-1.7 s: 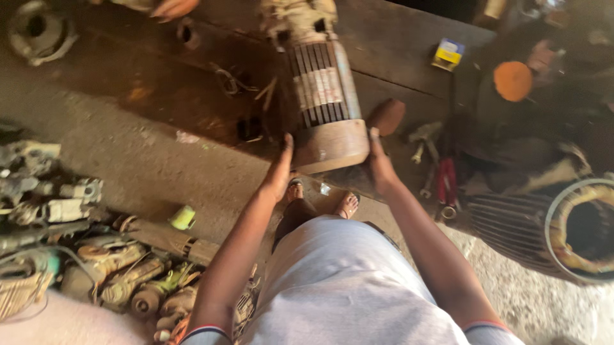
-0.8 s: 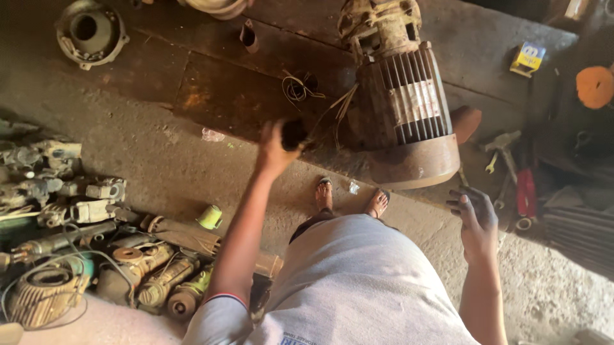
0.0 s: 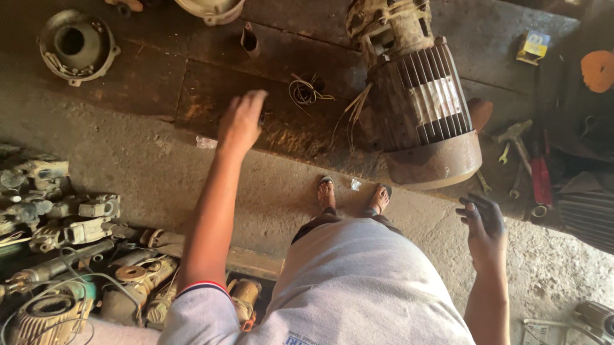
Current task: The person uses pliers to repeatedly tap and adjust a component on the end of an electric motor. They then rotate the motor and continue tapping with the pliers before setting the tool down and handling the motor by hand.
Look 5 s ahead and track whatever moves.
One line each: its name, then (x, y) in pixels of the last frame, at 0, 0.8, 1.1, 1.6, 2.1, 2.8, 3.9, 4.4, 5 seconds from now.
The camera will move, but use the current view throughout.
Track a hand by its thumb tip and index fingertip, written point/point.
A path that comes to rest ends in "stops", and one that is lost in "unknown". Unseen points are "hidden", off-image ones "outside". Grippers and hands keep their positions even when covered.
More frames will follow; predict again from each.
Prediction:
small metal screw: hidden hidden hidden hidden hidden hidden (467, 198) (510, 214) (522, 184)
left hand: (252, 122)/(260, 89) (268, 109)/(262, 104) (270, 109)/(263, 103) (262, 100)/(257, 94) (270, 115)/(266, 102) (352, 151)/(348, 154) (449, 200)/(453, 197) (493, 218)/(497, 207) (503, 194)/(504, 190)
right hand: (471, 206)/(471, 196) (473, 207)/(475, 196) (472, 211)/(472, 201) (479, 211)/(479, 201) (582, 234)/(586, 226) (432, 204)/(437, 196) (476, 207)/(492, 204) (508, 221)/(527, 220) (528, 197)/(546, 189)

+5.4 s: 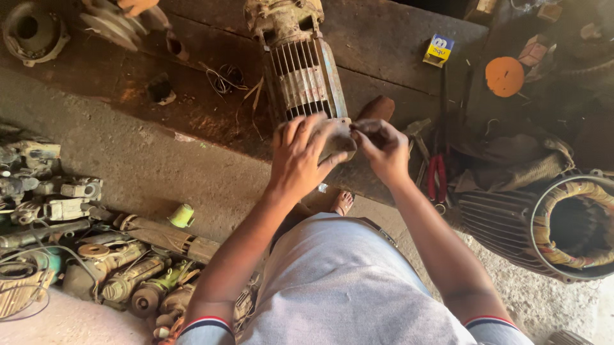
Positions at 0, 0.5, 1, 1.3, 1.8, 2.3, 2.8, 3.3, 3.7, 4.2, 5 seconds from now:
small metal screw: (351, 126) (344, 120) (345, 118) (344, 118) (345, 115) (347, 112) stops
small metal screw: hidden hidden hidden hidden hidden hidden hidden hidden hidden (226, 149) (243, 145)
left hand: (346, 160)/(332, 121) (336, 172)/(327, 116) (337, 174)/(322, 113) (292, 166)/(263, 129) (213, 161)/(195, 145) (175, 115)/(175, 109) (179, 95)/(176, 91) (193, 107)/(189, 100) (215, 144)/(217, 134) (226, 153)/(234, 149) (231, 149)/(223, 138)
right hand: (357, 134)/(357, 126) (350, 129)/(351, 120) (350, 123)/(350, 115) (346, 121)/(348, 116) (332, 110)/(347, 119) (318, 109)/(334, 119) (339, 156)/(348, 175) (316, 155)/(323, 167) (225, 160)/(226, 142) (223, 161)/(214, 153) (259, 153)/(261, 143)

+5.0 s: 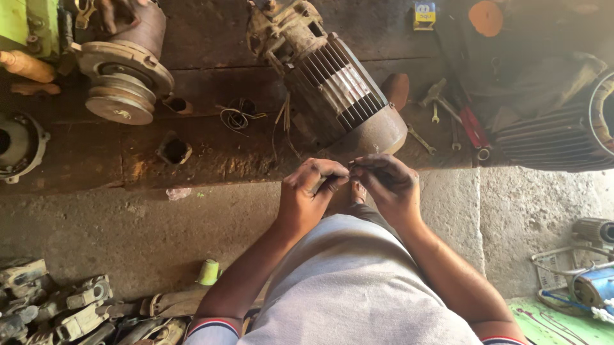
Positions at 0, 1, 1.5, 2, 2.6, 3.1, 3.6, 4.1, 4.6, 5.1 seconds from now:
small metal screw: (350, 172) (337, 145) (338, 142) (339, 141) (338, 139) (339, 140) (342, 141) stops
left hand: (345, 179)/(341, 171) (335, 147)/(334, 141) (337, 143)/(334, 138) (337, 141)/(333, 137) (337, 139)/(332, 136) (339, 141)/(332, 137) (341, 144)/(334, 137) (339, 145)/(336, 138) (343, 146)/(337, 141) (342, 148)/(341, 143)
right hand: (360, 174)/(359, 163) (380, 172)/(378, 165) (385, 168)/(387, 156) (341, 172)/(392, 127) stops

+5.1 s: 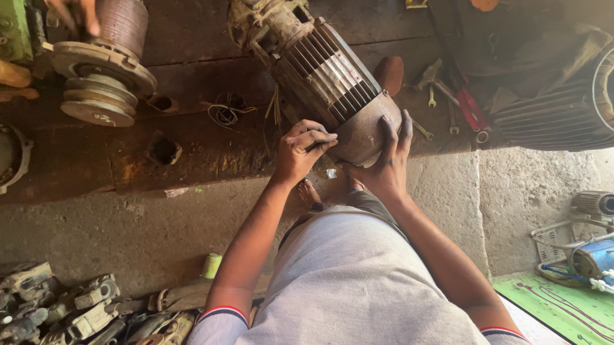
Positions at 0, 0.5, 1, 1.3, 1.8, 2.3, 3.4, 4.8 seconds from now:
left hand: (335, 143)/(333, 138) (333, 142)/(336, 133) (336, 141)/(328, 126) (334, 143)/(335, 134) (335, 143)/(334, 136) (335, 143)/(337, 134) (336, 146)/(334, 130) (257, 162)/(253, 149)
right hand: (340, 166)/(387, 117) (341, 166)/(387, 117) (340, 164)/(387, 117) (340, 165)/(388, 116) (340, 165)/(387, 116) (341, 165)/(386, 115) (341, 164)/(387, 115) (391, 155)/(406, 130)

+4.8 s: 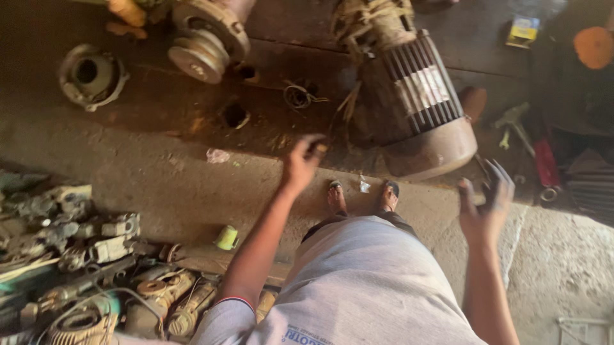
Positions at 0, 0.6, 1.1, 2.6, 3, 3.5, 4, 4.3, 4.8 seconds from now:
small metal screw: hidden hidden hidden hidden (402, 188) (443, 212) (481, 224) (493, 231) (524, 240)
left hand: (324, 149)/(324, 136) (262, 116)/(258, 111) (261, 117)/(256, 114) (361, 167)/(364, 160) (394, 200)/(402, 184) (434, 224)/(440, 193) (466, 221)/(458, 203) (474, 229)/(472, 210) (503, 238)/(501, 217)
right hand: (461, 183)/(487, 163) (458, 188)/(470, 176) (453, 192)/(464, 181) (409, 201)/(410, 187) (408, 224)/(402, 194) (454, 239)/(451, 220) (492, 240)/(503, 234) (503, 243)/(519, 241) (532, 253)/(552, 254)

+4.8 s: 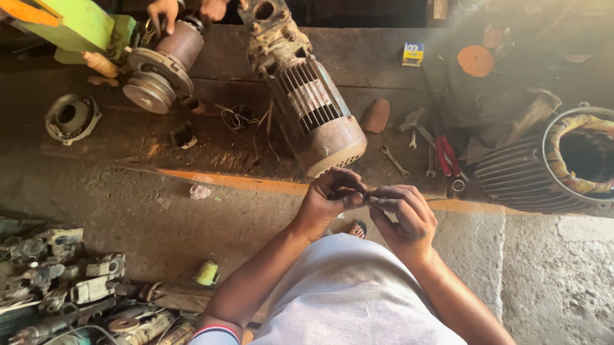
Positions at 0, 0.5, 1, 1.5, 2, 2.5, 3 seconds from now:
finned electric motor with pump housing: (304, 96) (307, 92) (300, 86) (270, 104) (266, 113) (273, 107) (265, 116)
small metal screw: (366, 196) (411, 193) (399, 222) (360, 221) (329, 189) (316, 164) (312, 158)
left hand: (359, 200)/(356, 181) (383, 127)/(380, 123) (365, 117)/(351, 114) (323, 152)/(309, 144) (307, 199)/(307, 159) (300, 191)/(311, 150) (301, 183)/(309, 146)
right hand: (370, 204)/(374, 199) (411, 202)/(417, 196) (404, 229)/(407, 220) (362, 223)/(365, 218) (331, 190)/(334, 186) (317, 166)/(318, 167) (315, 161)/(315, 159)

